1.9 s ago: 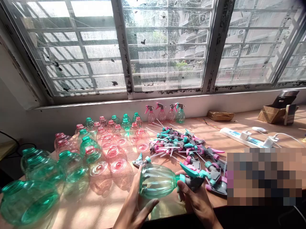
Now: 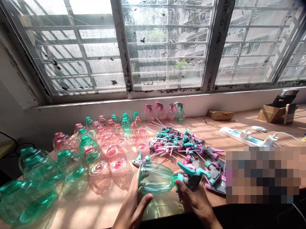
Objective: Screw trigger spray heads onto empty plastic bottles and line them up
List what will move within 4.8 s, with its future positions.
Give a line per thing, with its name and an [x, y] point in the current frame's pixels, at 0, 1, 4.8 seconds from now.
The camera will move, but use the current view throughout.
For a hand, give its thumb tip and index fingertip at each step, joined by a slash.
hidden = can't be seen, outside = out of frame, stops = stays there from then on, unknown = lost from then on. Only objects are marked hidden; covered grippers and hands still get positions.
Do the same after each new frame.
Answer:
left hand: [148, 190]/[143, 165] [150, 192]/[146, 167] [150, 185]/[143, 173]
right hand: [176, 179]/[174, 177] [178, 180]/[176, 178] [178, 172]/[176, 173]

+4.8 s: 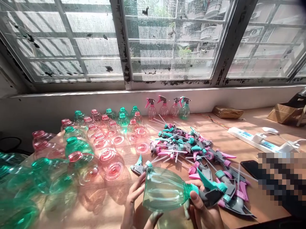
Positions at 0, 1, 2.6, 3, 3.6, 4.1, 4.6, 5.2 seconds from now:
green bottle with teal and grey spray head: [170, 191] [169, 193] [163, 190] [169, 186] [166, 193] [167, 201] [167, 195] [166, 192]
left hand: [156, 211]/[146, 189] [150, 211]/[144, 190] unknown
right hand: [190, 190]/[185, 186] [189, 191]/[188, 178] [179, 198]/[178, 192] [183, 192]/[184, 181] [184, 198]/[184, 207] [190, 196]/[189, 192] [186, 195]/[188, 195] [184, 195]/[187, 194]

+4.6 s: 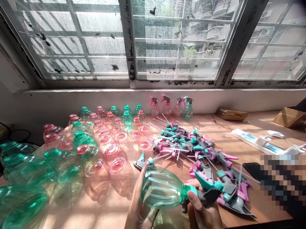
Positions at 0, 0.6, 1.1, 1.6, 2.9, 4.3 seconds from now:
left hand: [158, 199]/[145, 170] [161, 204]/[146, 171] [160, 202]/[144, 171] [158, 199]/[146, 172] [156, 201]/[147, 174] [164, 206]/[146, 168]

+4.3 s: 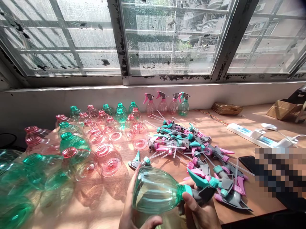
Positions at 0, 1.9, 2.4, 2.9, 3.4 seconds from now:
green bottle with teal and grey spray head: [161, 191] [164, 185] stops
left hand: [160, 211]/[140, 169] [149, 200]/[142, 178] [149, 202]/[142, 179] [145, 194]/[141, 173] [154, 206]/[142, 175]
right hand: [182, 192]/[181, 193] [186, 189]/[183, 189] [186, 188]/[183, 188] [185, 189]/[182, 185] [185, 186]/[183, 188]

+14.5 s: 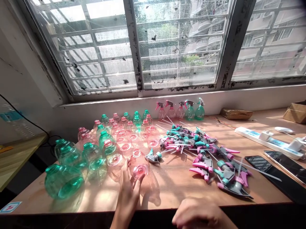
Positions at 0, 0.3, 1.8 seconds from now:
clear pink plastic bottle: [139, 165] [162, 177] [171, 176]
pink and grey trigger spray head: [201, 172] [201, 172] [225, 167]
left hand: [140, 173]/[128, 157] [159, 189]/[146, 164] [164, 188]/[165, 166]
right hand: [186, 209]/[179, 210] [205, 170]/[204, 158] [220, 154]/[229, 134]

